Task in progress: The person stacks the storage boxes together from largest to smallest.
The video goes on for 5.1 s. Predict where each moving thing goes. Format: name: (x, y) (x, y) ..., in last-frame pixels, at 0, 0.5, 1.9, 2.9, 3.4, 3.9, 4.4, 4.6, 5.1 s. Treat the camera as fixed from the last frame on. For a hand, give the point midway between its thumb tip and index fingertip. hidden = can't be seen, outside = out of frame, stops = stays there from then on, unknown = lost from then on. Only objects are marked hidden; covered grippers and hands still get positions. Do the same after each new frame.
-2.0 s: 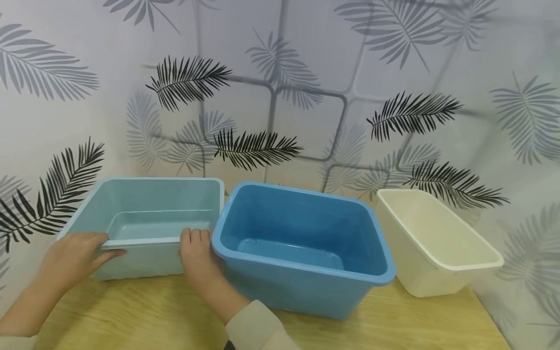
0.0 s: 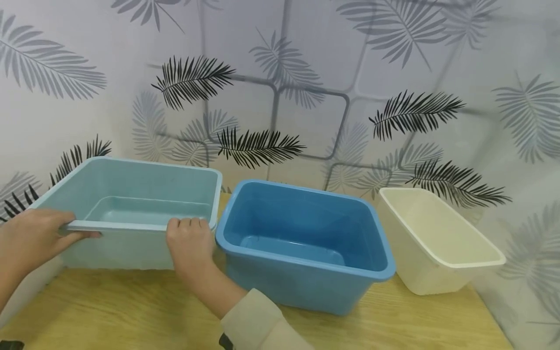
pale teal storage box: (136, 212) (139, 193) (172, 155) (227, 169) (248, 173) (269, 175) (290, 177) (297, 179) (308, 188)
left hand: (93, 233) (94, 215) (119, 173) (184, 187) (208, 187) (229, 188) (251, 190) (258, 192) (271, 202)
right hand: (191, 232) (196, 211) (230, 181) (280, 195) (298, 197) (318, 202) (338, 202) (343, 202) (355, 211)

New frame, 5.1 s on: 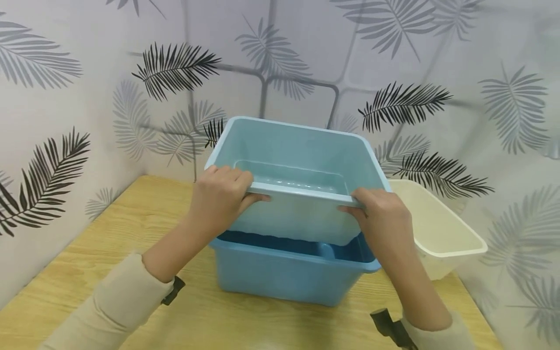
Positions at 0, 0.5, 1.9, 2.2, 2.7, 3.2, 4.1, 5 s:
pale teal storage box: (296, 183) (300, 193) (297, 204) (296, 207) (294, 211) (292, 213) stops
left hand: (258, 197) (263, 207) (265, 227) (265, 231) (264, 235) (263, 241) (259, 244) (324, 250)
right hand: (343, 205) (347, 216) (342, 238) (340, 240) (338, 245) (334, 248) (333, 250) (366, 237)

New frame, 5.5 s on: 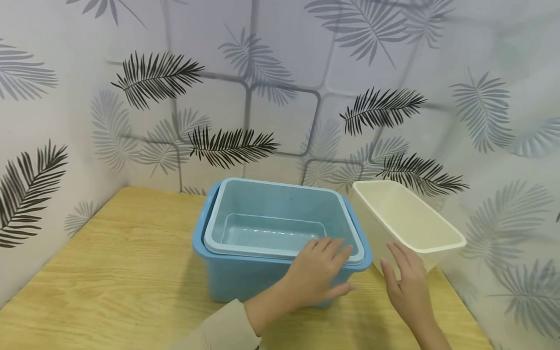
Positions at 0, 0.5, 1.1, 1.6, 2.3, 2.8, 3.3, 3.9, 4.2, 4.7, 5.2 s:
cream storage box: (403, 227) (403, 227) (403, 227) (403, 227) (404, 226) (405, 229) (405, 232) (406, 233) (404, 234) (406, 237) (410, 242)
left hand: (349, 260) (386, 273) (393, 273) (385, 264) (389, 264) (391, 260) (394, 260) (394, 259) (396, 261) (399, 264) (392, 259)
right hand: (378, 246) (392, 253) (401, 256) (395, 249) (399, 254) (405, 262) (405, 261) (409, 264) (414, 267) (420, 268) (434, 272)

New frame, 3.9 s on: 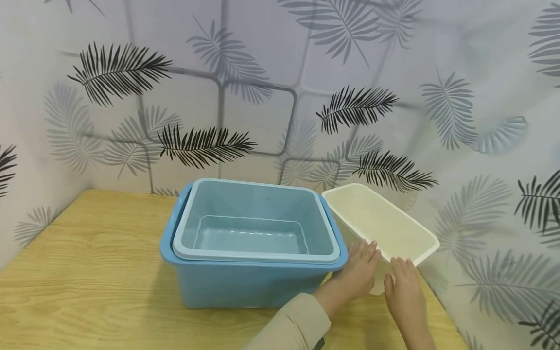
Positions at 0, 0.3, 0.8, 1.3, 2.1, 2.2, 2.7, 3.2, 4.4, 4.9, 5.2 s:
cream storage box: (379, 231) (378, 232) (379, 234) (383, 239) (390, 244) (390, 245) (392, 247) (394, 252) (401, 258) (413, 259) (417, 255)
left hand: (370, 256) (371, 258) (374, 261) (368, 256) (371, 260) (368, 257) (367, 258) (375, 265) (358, 263) (368, 260) (372, 253)
right hand: (383, 261) (388, 263) (394, 264) (407, 267) (400, 265) (401, 266) (410, 268) (421, 269) (418, 278) (436, 278) (441, 272)

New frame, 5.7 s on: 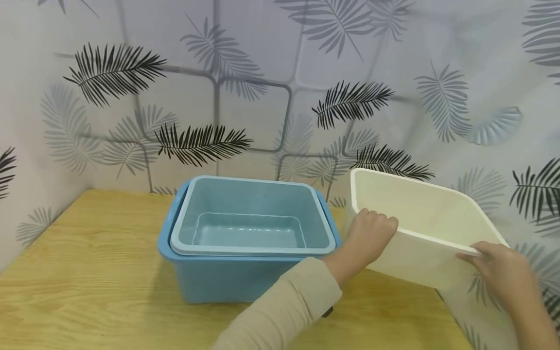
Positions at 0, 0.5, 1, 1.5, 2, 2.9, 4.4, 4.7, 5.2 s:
cream storage box: (421, 227) (424, 208) (412, 188) (387, 182) (359, 180) (320, 180) (261, 193) (259, 200) (256, 206)
left hand: (374, 225) (375, 203) (370, 191) (346, 186) (318, 184) (278, 186) (224, 204) (224, 213) (222, 226)
right hand: (449, 247) (456, 228) (448, 210) (430, 207) (405, 202) (372, 196) (311, 206) (307, 216) (303, 228)

